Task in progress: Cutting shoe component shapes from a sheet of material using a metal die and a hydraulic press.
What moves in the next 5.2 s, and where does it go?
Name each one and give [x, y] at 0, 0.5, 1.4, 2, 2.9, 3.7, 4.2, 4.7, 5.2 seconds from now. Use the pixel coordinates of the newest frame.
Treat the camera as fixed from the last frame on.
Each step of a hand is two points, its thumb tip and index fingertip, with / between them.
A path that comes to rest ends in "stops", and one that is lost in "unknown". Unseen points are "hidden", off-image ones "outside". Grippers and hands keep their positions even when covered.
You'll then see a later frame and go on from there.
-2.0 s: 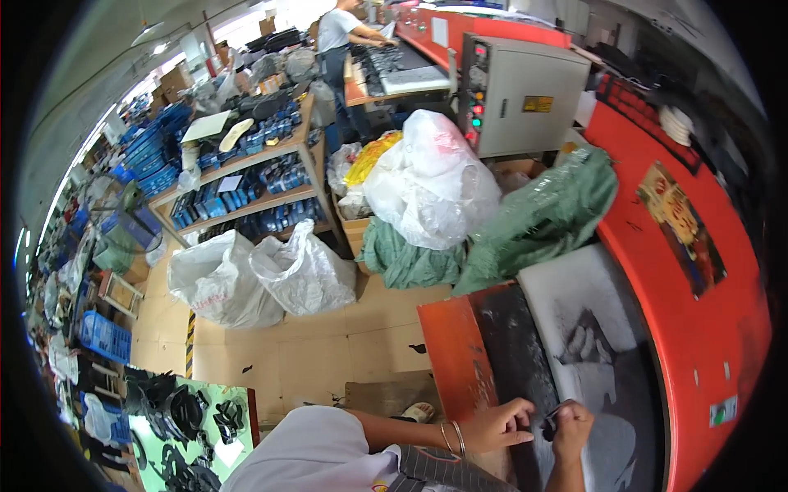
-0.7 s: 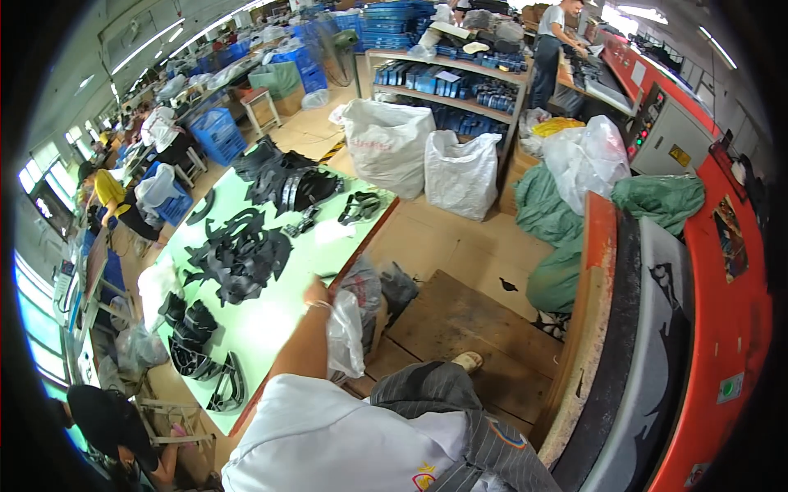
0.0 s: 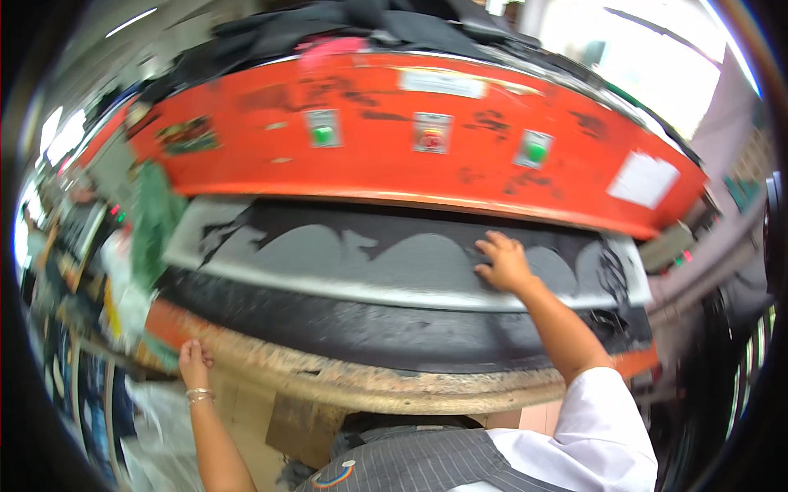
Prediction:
curved metal cutting die: [605, 323] [605, 323] [605, 323] [605, 323] [607, 328] [307, 247] [259, 226] [273, 223] [277, 220]
black leather sheet: [394, 229] [438, 223] [428, 228] [490, 243] [424, 254] [318, 234] [325, 229] [316, 209] [316, 209]
left hand: [199, 338]/[204, 338] [249, 200]/[237, 197] [250, 204]/[237, 217] [295, 224]/[287, 208] [356, 260]/[344, 237] [253, 287]/[250, 263] [248, 280]/[247, 261] [263, 223]/[259, 197] [253, 216]/[253, 196]
right hand: [486, 265]/[488, 240] [547, 258]/[562, 250] [579, 285]/[578, 289] [603, 267]/[610, 257] [586, 344]/[606, 340] [347, 327]/[366, 292] [304, 266]/[301, 242] [310, 265]/[328, 239] [306, 255]/[323, 237]

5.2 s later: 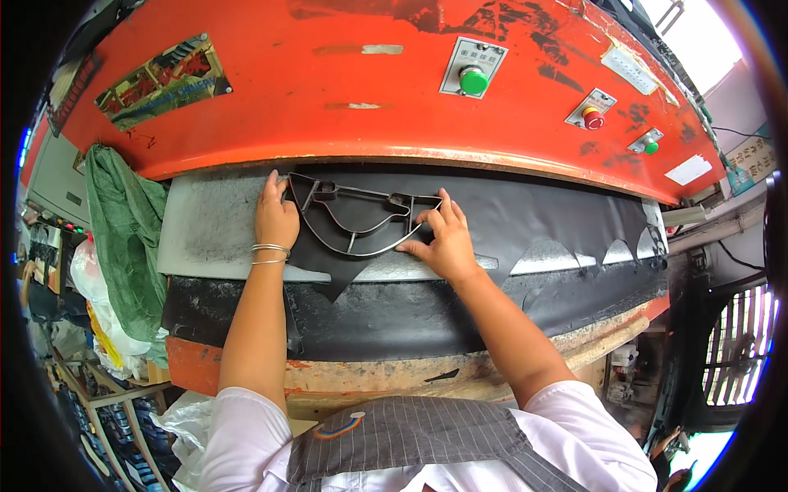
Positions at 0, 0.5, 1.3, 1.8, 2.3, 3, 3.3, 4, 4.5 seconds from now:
curved metal cutting die: [359, 214] [338, 197] [332, 173] [329, 161] [379, 174] [405, 176] [414, 180] [409, 180] [417, 206]
left hand: [284, 202]/[274, 171] [413, 180]/[411, 176] [415, 315]/[407, 317] [411, 325]/[404, 330] [345, 263]/[334, 234] [340, 197]/[336, 188] [334, 196]/[331, 190] [331, 191]/[328, 187] [428, 167]/[423, 165]
right hand: [401, 249]/[420, 219] [651, 155]/[660, 154] [496, 268]/[497, 257] [357, 185]/[344, 182] [362, 173]/[356, 162] [450, 163]/[455, 163] [467, 215]/[475, 176] [464, 213]/[472, 178] [652, 156]/[657, 153]

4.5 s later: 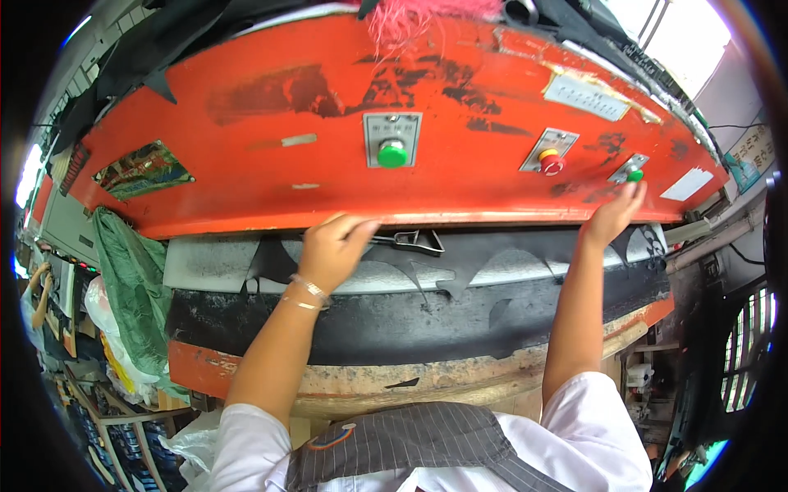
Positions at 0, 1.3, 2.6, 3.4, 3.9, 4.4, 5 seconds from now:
curved metal cutting die: [400, 239] [400, 239] [451, 217] [467, 231] [475, 238] hidden hidden
left hand: [369, 222]/[367, 219] [336, 374]/[333, 370] [445, 304]/[422, 263] [444, 280]/[421, 249] [447, 278]/[422, 246] [441, 142]/[438, 154] [497, 333]/[487, 337]
right hand: [628, 186]/[638, 181] [361, 402]/[353, 386] [496, 314]/[509, 230] [502, 282]/[514, 251] [504, 278]/[519, 257] [655, 144]/[670, 141] [520, 351]/[514, 327]

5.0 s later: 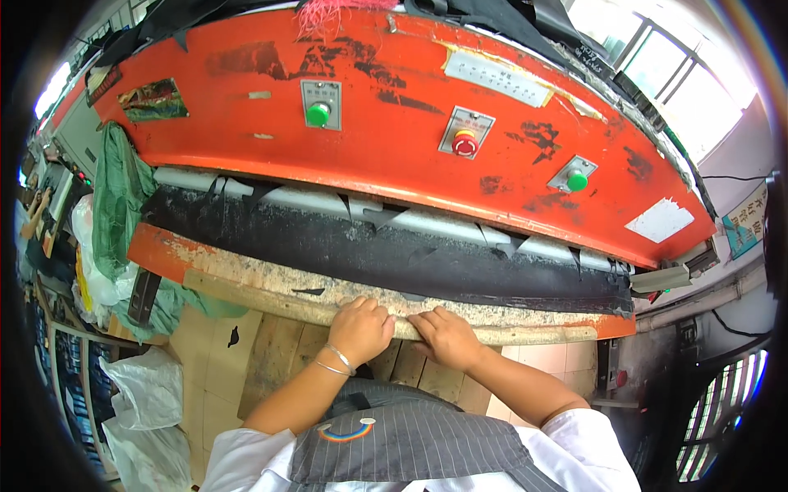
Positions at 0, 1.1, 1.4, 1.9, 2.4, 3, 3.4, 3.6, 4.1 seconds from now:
curved metal cutting die: hidden [463, 222] [441, 236] [443, 229] [442, 229] hidden hidden hidden [447, 234]
left hand: [392, 321]/[382, 323] [390, 285]/[383, 258] [385, 250]/[378, 238] [370, 238]/[372, 228] [372, 240]/[372, 230] [341, 111]/[333, 126] [403, 318]/[395, 319] [412, 343]/[407, 338] [407, 389]/[398, 388]
right hand: [415, 349]/[412, 320] [501, 205]/[505, 201] [473, 225]/[477, 225] [477, 260]/[488, 223] [476, 271]/[490, 235] [600, 158]/[628, 155] [435, 335]/[444, 296] [424, 367]/[428, 333] [444, 326]/[455, 291]

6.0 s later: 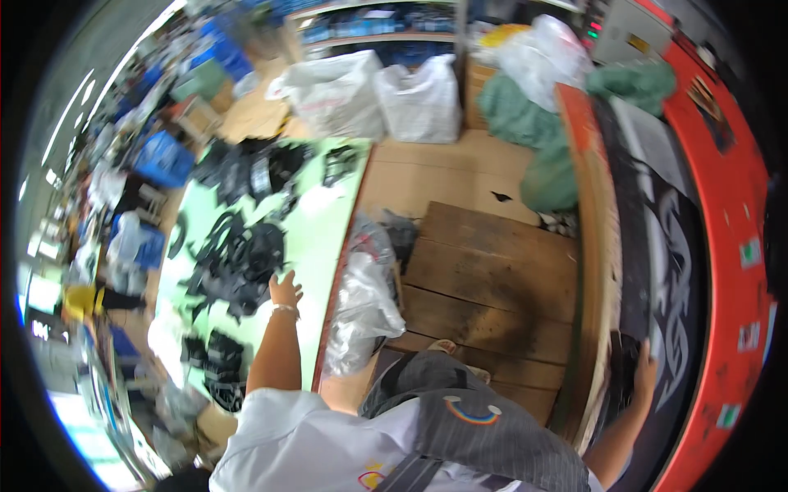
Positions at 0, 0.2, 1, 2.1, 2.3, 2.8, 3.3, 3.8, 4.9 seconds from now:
curved metal cutting die: [622, 375] [598, 329] [680, 391] [670, 379] [670, 379] [692, 376] [692, 376] [692, 376] [673, 405]
left hand: [287, 271]/[277, 272] [335, 271]/[334, 257] [654, 358]/[660, 347] [649, 361]/[654, 358] [649, 362]/[654, 359] [721, 205]/[714, 206] [644, 366]/[641, 361] [624, 380]/[620, 373] [656, 367]/[669, 358]
right hand: [642, 342]/[637, 355] [616, 295]/[615, 304] [649, 390]/[652, 389] [636, 400]/[643, 407] [635, 400]/[643, 406] [712, 365]/[718, 374] [621, 405]/[632, 397] [625, 411]/[628, 405] [661, 415]/[657, 418]

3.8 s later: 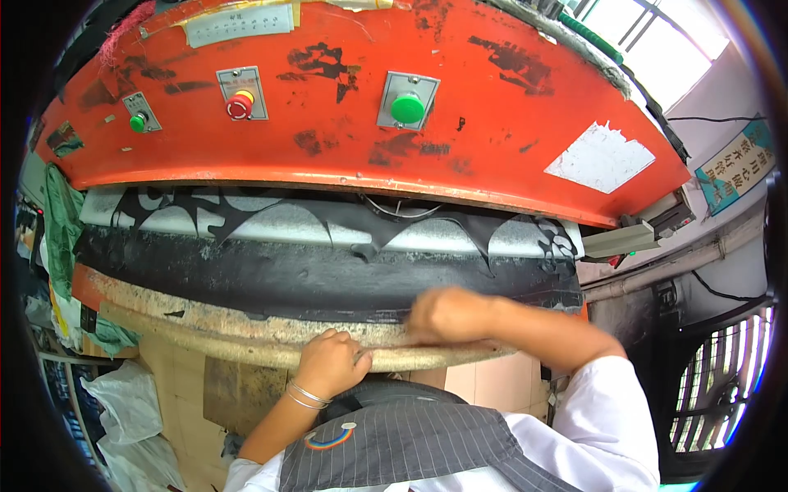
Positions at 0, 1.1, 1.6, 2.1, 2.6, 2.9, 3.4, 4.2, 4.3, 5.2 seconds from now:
curved metal cutting die: [400, 207] [453, 211] [464, 203] [461, 206] [517, 215] hidden hidden [429, 231] [430, 229] [409, 378]
left hand: [366, 351]/[358, 349] [378, 236]/[372, 207] [365, 218]/[364, 212] [370, 220]/[368, 214] [156, 154]/[130, 153] [153, 184]/[147, 162] [368, 344]/[366, 341] [371, 406]/[364, 409] [372, 407]/[364, 410] [299, 344]/[292, 349]
right hand: [421, 335]/[417, 322] [472, 197]/[475, 197] [479, 253]/[491, 212] [481, 250]/[492, 215] [417, 177]/[446, 144] [390, 186]/[414, 167] [403, 360]/[405, 340] [441, 263]/[458, 218] [446, 263]/[463, 221] [437, 348]/[449, 314]

